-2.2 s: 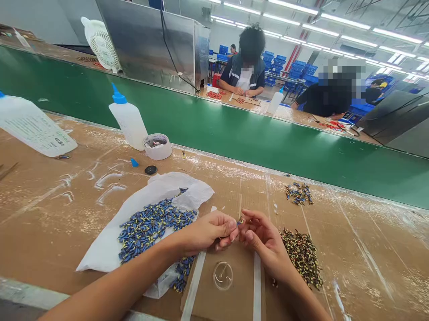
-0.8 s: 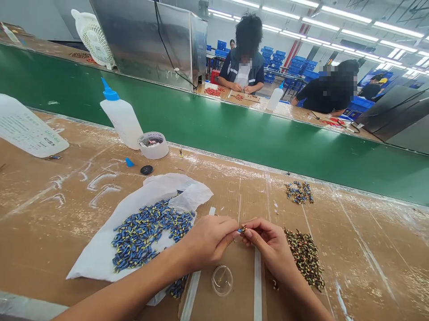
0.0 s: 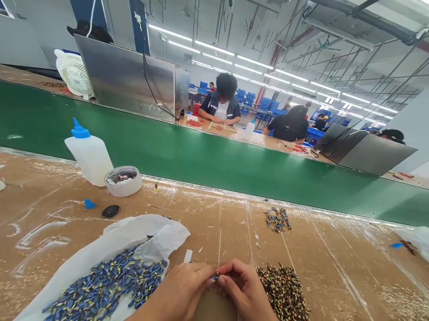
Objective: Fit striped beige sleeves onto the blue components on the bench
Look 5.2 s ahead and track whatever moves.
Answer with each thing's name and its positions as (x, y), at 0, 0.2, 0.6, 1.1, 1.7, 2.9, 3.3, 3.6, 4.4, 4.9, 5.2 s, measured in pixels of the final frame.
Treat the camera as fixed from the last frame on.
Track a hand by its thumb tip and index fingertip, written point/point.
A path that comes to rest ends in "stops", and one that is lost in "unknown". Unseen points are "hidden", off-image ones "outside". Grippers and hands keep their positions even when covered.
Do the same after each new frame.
blue component with yellow stripe: (214, 278) (214, 278) (213, 284) (215, 280) (214, 280) (238, 251) hidden hidden hidden hidden hidden
striped beige sleeve: (217, 276) (217, 275) (215, 281) (217, 277) (216, 277) (243, 252) hidden hidden hidden hidden hidden
thin wooden glue pick: hidden hidden hidden hidden hidden hidden hidden hidden hidden (231, 285) outside
left hand: (212, 280)/(211, 292) (211, 281)/(210, 297) (206, 293)/(208, 300) (211, 285)/(209, 300) (212, 285)/(213, 297) (187, 289)/(187, 292) unknown
right hand: (218, 277)/(215, 279) (219, 276)/(216, 283) (216, 280)/(217, 294) (219, 279)/(220, 287) (218, 281)/(220, 289) (244, 254)/(240, 257) (279, 225)/(277, 227) (279, 224)/(277, 224) (294, 226)/(287, 229) (239, 311)/(234, 310) outside

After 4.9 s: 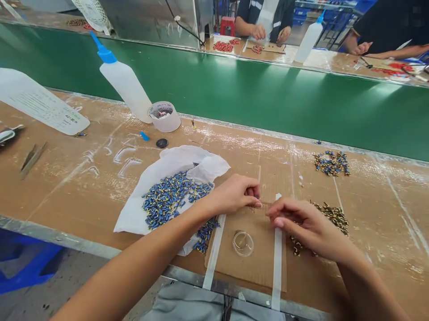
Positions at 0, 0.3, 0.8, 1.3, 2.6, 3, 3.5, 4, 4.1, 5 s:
thin wooden glue pick: (267, 204) (246, 237) (242, 242) (245, 243) (268, 201) (269, 200) (268, 225) (243, 238) (240, 242) (240, 242)
left hand: (262, 206)/(257, 203) (263, 207)/(258, 205) (258, 204)/(258, 205) (263, 203)/(264, 204) (268, 211)/(266, 211) (267, 211)/(265, 211) (265, 211)/(266, 211) (266, 201)/(262, 200) (267, 200)/(263, 200) (260, 192)/(254, 191)
right hand: (274, 221)/(268, 220) (252, 240)/(247, 233) (248, 241)/(245, 246) (254, 237)/(249, 244) (280, 198)/(279, 195) (280, 200)/(278, 198) (280, 218)/(278, 220) (254, 236)/(242, 227) (270, 221)/(257, 206) (290, 182)/(280, 184)

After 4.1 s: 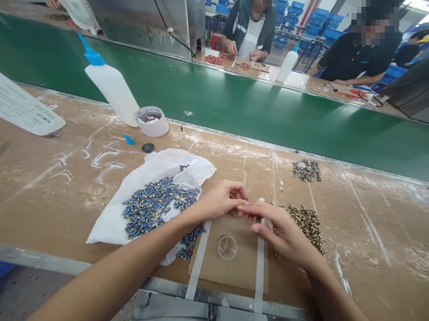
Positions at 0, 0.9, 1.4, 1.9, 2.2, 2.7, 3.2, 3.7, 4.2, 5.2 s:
blue component with yellow stripe: hidden hidden hidden hidden hidden (240, 183) (245, 187) (241, 191) (240, 198) (241, 194)
striped beige sleeve: hidden hidden hidden hidden (275, 181) (259, 179) (250, 185) (245, 190) (243, 196) (244, 192)
left hand: (251, 204)/(248, 204) (245, 197)/(240, 196) (245, 196)/(237, 194) (244, 195)/(238, 195) (244, 195)/(240, 195) (242, 186)/(245, 186) (243, 188)/(246, 194) (234, 189)/(237, 197) (233, 197)/(236, 202) (239, 193)/(235, 202)
right hand: (253, 223)/(241, 210) (272, 187)/(264, 189) (268, 186)/(262, 188) (280, 187)/(271, 185) (277, 182)/(271, 180) (261, 183)/(256, 181) (252, 188)/(248, 187) (247, 192)/(249, 198) (244, 198)/(246, 205) (244, 191)/(244, 196)

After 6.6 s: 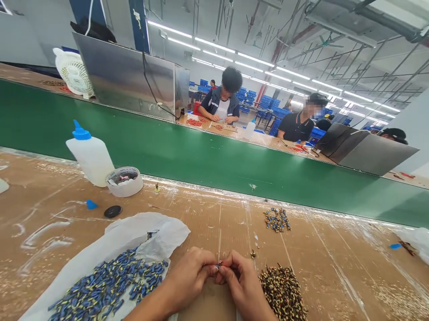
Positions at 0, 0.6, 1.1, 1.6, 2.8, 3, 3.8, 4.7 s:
blue component with yellow stripe: (217, 267) (221, 260) (223, 264) (222, 268) (227, 273) (227, 270) (225, 276) (249, 241)
striped beige sleeve: (220, 263) (223, 257) (226, 262) (225, 266) (230, 272) (230, 267) (228, 274) (252, 241)
left hand: (216, 267)/(217, 282) (221, 262)/(217, 277) (220, 266)/(221, 278) (217, 273)/(220, 285) (230, 271)/(224, 297) (229, 277)/(222, 294) (216, 286)/(217, 292) (219, 275)/(224, 274)
right hand: (221, 265)/(222, 276) (226, 261)/(224, 267) (228, 262)/(223, 265) (226, 268)/(227, 281) (230, 272)/(227, 275) (231, 268)/(229, 273) (229, 275)/(232, 288) (253, 245)/(254, 250)

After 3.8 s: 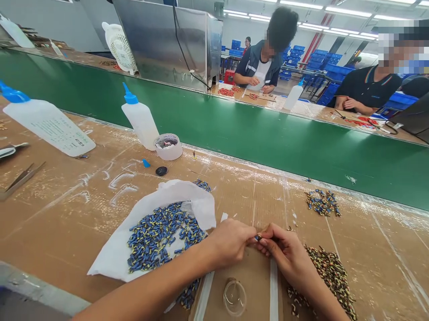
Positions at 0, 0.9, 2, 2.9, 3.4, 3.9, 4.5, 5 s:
blue component with yellow stripe: (256, 237) (284, 213) hidden hidden hidden hidden hidden hidden
striped beige sleeve: (259, 236) (289, 213) hidden hidden hidden hidden hidden hidden
left hand: (246, 243)/(247, 248) (253, 236)/(257, 236) (182, 207)/(175, 215) (241, 225)/(250, 225) (247, 230)/(251, 228) (251, 237)/(259, 234) (253, 216)/(253, 224) (252, 217)/(252, 225)
right hand: (261, 238)/(262, 248) (291, 217)/(289, 222) (328, 204)/(319, 203) (301, 213)/(295, 208) (286, 220)/(275, 214) (287, 222)/(276, 212) (296, 218)/(298, 226) (314, 230)/(309, 231)

